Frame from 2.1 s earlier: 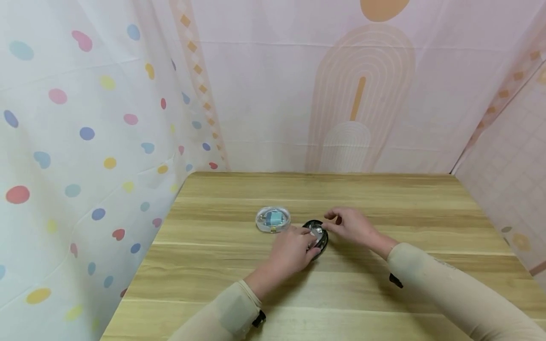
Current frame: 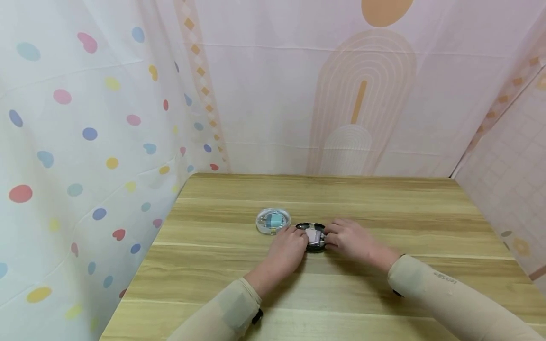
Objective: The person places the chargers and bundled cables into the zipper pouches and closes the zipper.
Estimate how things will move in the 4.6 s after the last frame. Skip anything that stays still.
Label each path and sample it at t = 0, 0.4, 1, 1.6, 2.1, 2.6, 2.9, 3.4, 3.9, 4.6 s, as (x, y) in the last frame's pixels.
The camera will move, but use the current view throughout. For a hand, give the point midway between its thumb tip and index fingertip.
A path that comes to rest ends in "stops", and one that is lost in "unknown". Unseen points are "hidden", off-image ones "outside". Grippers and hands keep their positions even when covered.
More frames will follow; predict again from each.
black-rimmed clear zipper pouch: (311, 237) (312, 235) (312, 235) (312, 233) (315, 228) stops
left hand: (290, 239) (293, 242) (301, 251) (302, 252) (305, 241) stops
right hand: (311, 244) (308, 244) (315, 235) (316, 236) (316, 235) (321, 224) (322, 222) (316, 222) (318, 232) (319, 229)

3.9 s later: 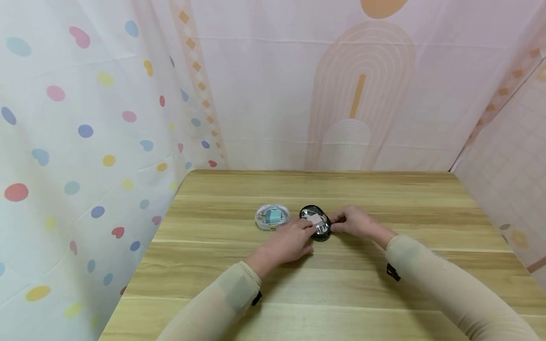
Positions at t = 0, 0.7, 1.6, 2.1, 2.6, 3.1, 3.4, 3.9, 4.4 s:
right hand: (317, 228) (318, 225) (320, 225) (320, 231) (324, 225) (325, 217) stops

